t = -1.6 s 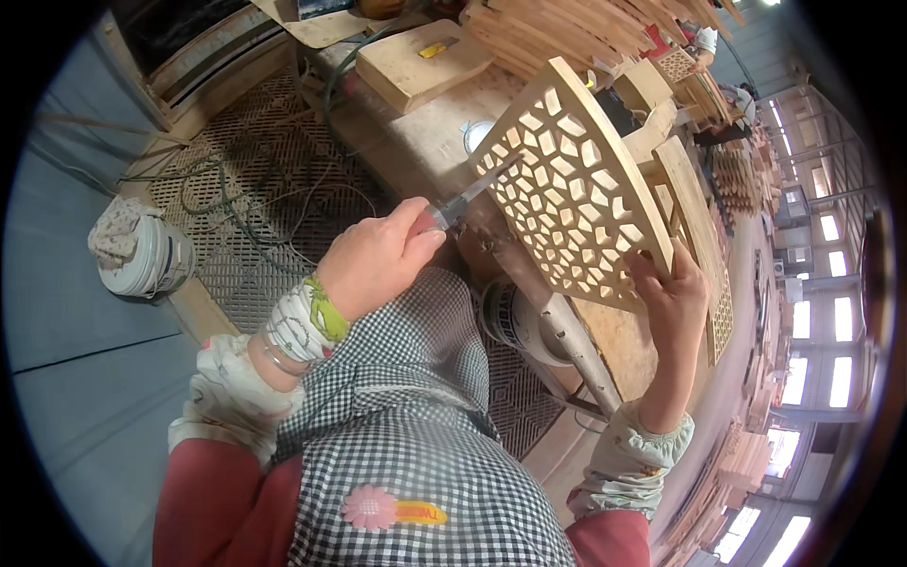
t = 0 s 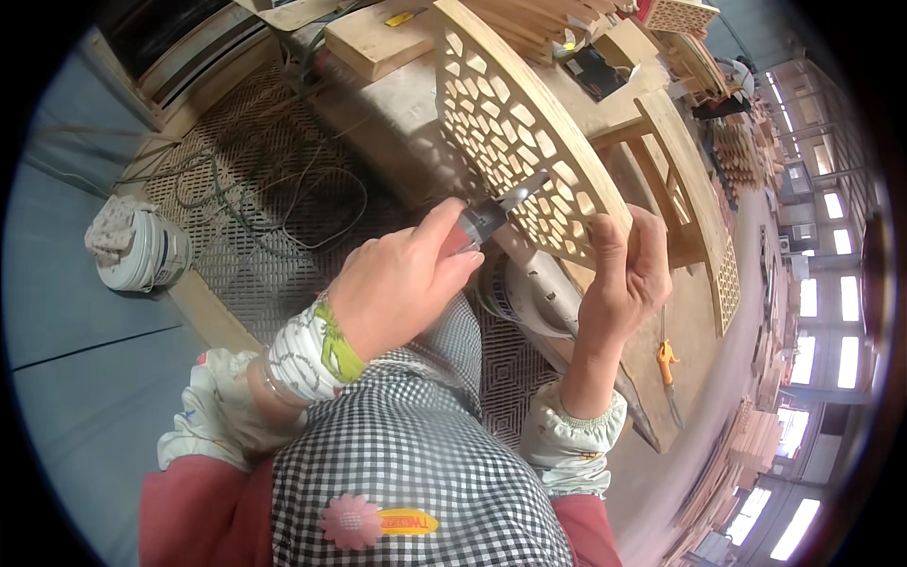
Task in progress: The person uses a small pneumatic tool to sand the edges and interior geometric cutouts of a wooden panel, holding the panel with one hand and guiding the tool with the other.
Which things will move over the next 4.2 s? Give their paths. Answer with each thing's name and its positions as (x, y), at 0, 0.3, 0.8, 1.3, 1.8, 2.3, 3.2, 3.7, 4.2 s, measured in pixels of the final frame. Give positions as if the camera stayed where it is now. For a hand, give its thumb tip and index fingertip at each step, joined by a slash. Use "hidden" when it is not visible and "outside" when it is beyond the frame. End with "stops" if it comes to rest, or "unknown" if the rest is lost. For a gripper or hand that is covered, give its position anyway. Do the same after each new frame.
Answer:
small red and black pneumatic sander: (475, 224) (482, 226) (485, 220) (455, 251) (470, 231) (481, 228) (464, 269) (483, 257) (493, 251)
left hand: (469, 261)/(452, 205) (477, 254)/(462, 212) (479, 239)/(483, 216) (449, 272)/(460, 248) (458, 272)/(451, 202) (470, 265)/(462, 203) (442, 311)/(445, 251) (470, 305)/(462, 230) (479, 294)/(471, 227)
right hand: (603, 215)/(609, 213) (604, 211)/(611, 212) (610, 207)/(618, 210) (621, 202)/(623, 206) (600, 207)/(609, 213) (601, 209)/(610, 214) (623, 203)/(627, 214) (597, 219)/(612, 234) (594, 221)/(609, 235)

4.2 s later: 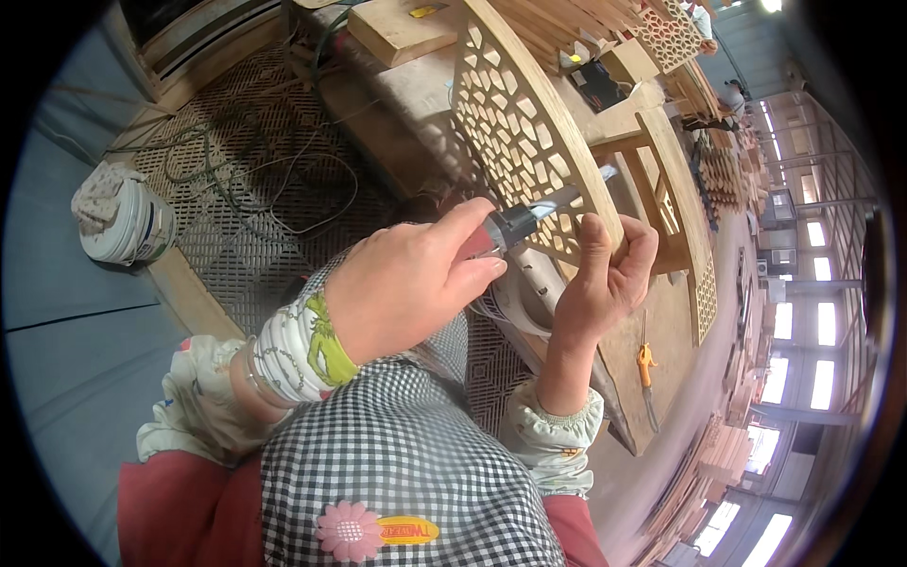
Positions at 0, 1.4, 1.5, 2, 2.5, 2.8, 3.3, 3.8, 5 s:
small red and black pneumatic sander: (499, 231) (494, 244) (497, 245) (506, 245) (485, 227) (489, 214) (490, 209) (491, 205) (493, 235)
left hand: (485, 269)/(479, 210) (487, 267)/(487, 236) (486, 270)/(489, 236) (488, 276)/(489, 233) (467, 273)/(458, 202) (474, 261)/(463, 190) (479, 242)/(470, 195) (480, 234)/(478, 199) (484, 277)/(477, 213)
right hand: (590, 212)/(601, 227) (609, 216)/(620, 224) (610, 217)/(619, 228) (619, 218)/(625, 219) (604, 214)/(610, 211) (597, 214)/(606, 212) (603, 219)/(609, 213) (607, 216)/(611, 213) (607, 218)/(614, 219)

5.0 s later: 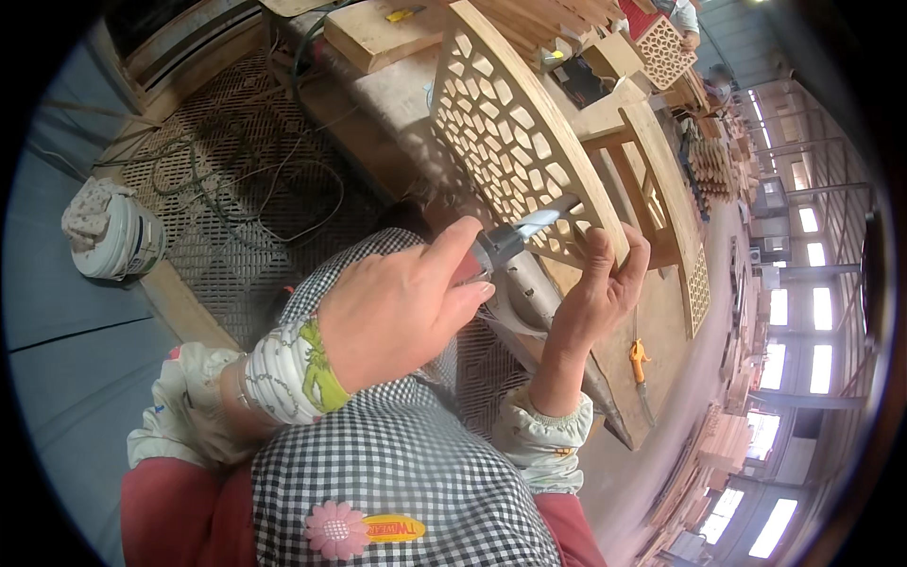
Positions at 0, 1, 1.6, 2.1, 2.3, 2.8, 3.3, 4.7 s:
small red and black pneumatic sander: (486, 251) (483, 282) (486, 275) (499, 257) (509, 258) (510, 253) (514, 249) (471, 236)
left hand: (478, 294)/(469, 228) (466, 265)/(494, 285) (467, 265)/(488, 284) (490, 274)/(500, 271) (497, 286)/(495, 256) (502, 276)/(495, 260) (501, 275)/(492, 257) (453, 219)/(469, 241)
right hand: (602, 227)/(609, 226) (608, 237)/(613, 236) (613, 240)/(620, 237) (634, 235)/(628, 216) (634, 229)/(634, 208) (630, 221)/(640, 200) (631, 219)/(637, 199) (612, 224)/(607, 232)

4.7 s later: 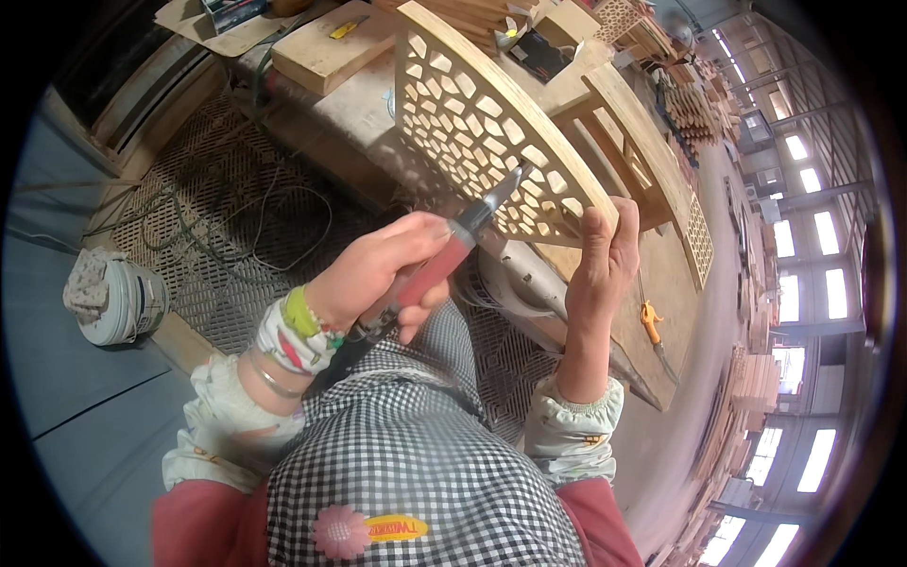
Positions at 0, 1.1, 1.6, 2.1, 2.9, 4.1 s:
wooden panel with geometric cutouts: (488, 142) (490, 145) (497, 145) (506, 149) (501, 153) (500, 143)
small red and black pneumatic sander: (455, 241) (478, 215) (487, 220) (444, 257) (481, 239) (436, 226)
left hand: (433, 229)/(455, 246) (477, 234)/(470, 215) (482, 254)/(460, 201) (452, 282)/(432, 238) (478, 275)/(454, 241) (438, 253)/(421, 225)
right hand: (593, 202)/(591, 209) (589, 197)/(590, 207) (596, 192)/(598, 205) (604, 184)/(603, 196) (591, 195)/(592, 208) (606, 197)/(603, 206)

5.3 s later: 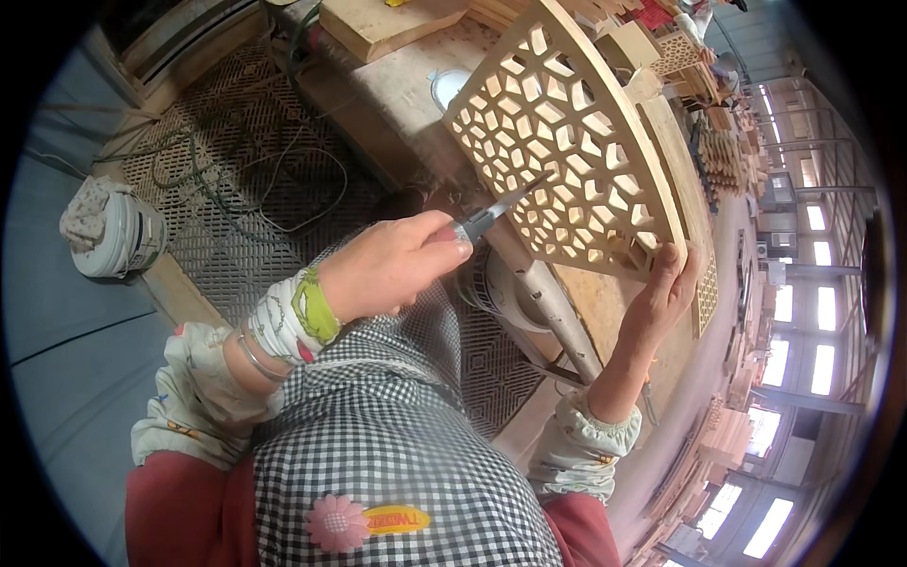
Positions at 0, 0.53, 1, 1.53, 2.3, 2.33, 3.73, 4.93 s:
small red and black pneumatic sander: (462, 232) (473, 236) (477, 231) (469, 239) (475, 227) (474, 228) (467, 190) (499, 270)
left hand: (462, 245)/(452, 253) (464, 210)/(473, 241) (470, 209)/(483, 230) (464, 217)/(474, 233) (469, 210)/(475, 222) (470, 213)/(474, 226) (454, 220)/(432, 187) (486, 251)/(500, 284)

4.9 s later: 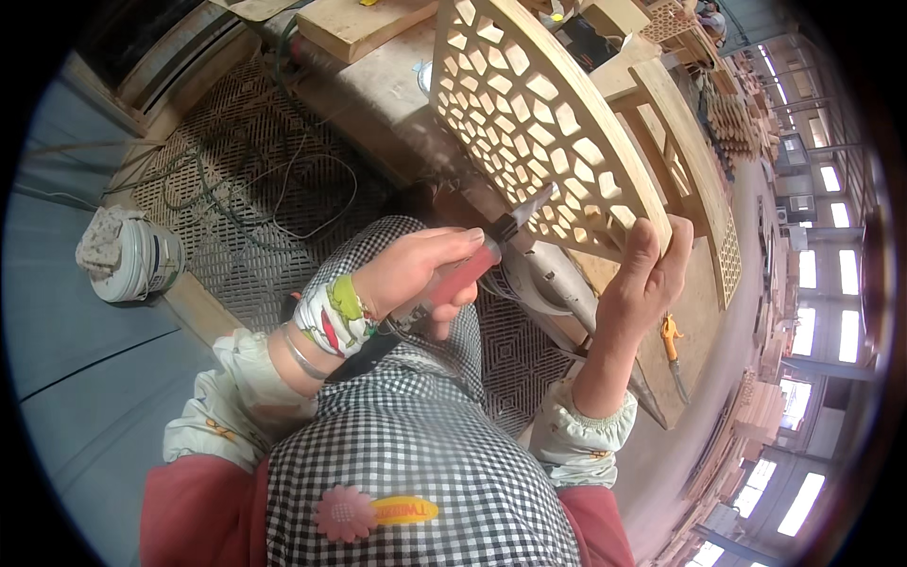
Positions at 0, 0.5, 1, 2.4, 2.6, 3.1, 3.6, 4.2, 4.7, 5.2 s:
small red and black pneumatic sander: (482, 252) (470, 257) (473, 257) (473, 271) (486, 259) (482, 253) (474, 264) (475, 295) (496, 284) (499, 278)
left hand: (466, 234)/(486, 267) (464, 232)/(472, 265) (466, 233)/(475, 258) (459, 249)/(486, 274) (467, 237)/(482, 271) (465, 236)/(481, 248) (471, 244)/(480, 253) (470, 290)/(485, 306) (480, 261)/(494, 294) (488, 257)/(504, 276)
right hand: (650, 218)/(639, 223) (657, 217)/(647, 224) (654, 209)/(649, 217) (645, 212)/(640, 220) (643, 214)/(640, 222) (645, 210)/(640, 219) (643, 206)/(643, 219) (642, 225)/(638, 221) (637, 241)/(638, 235) (641, 236)/(640, 231)

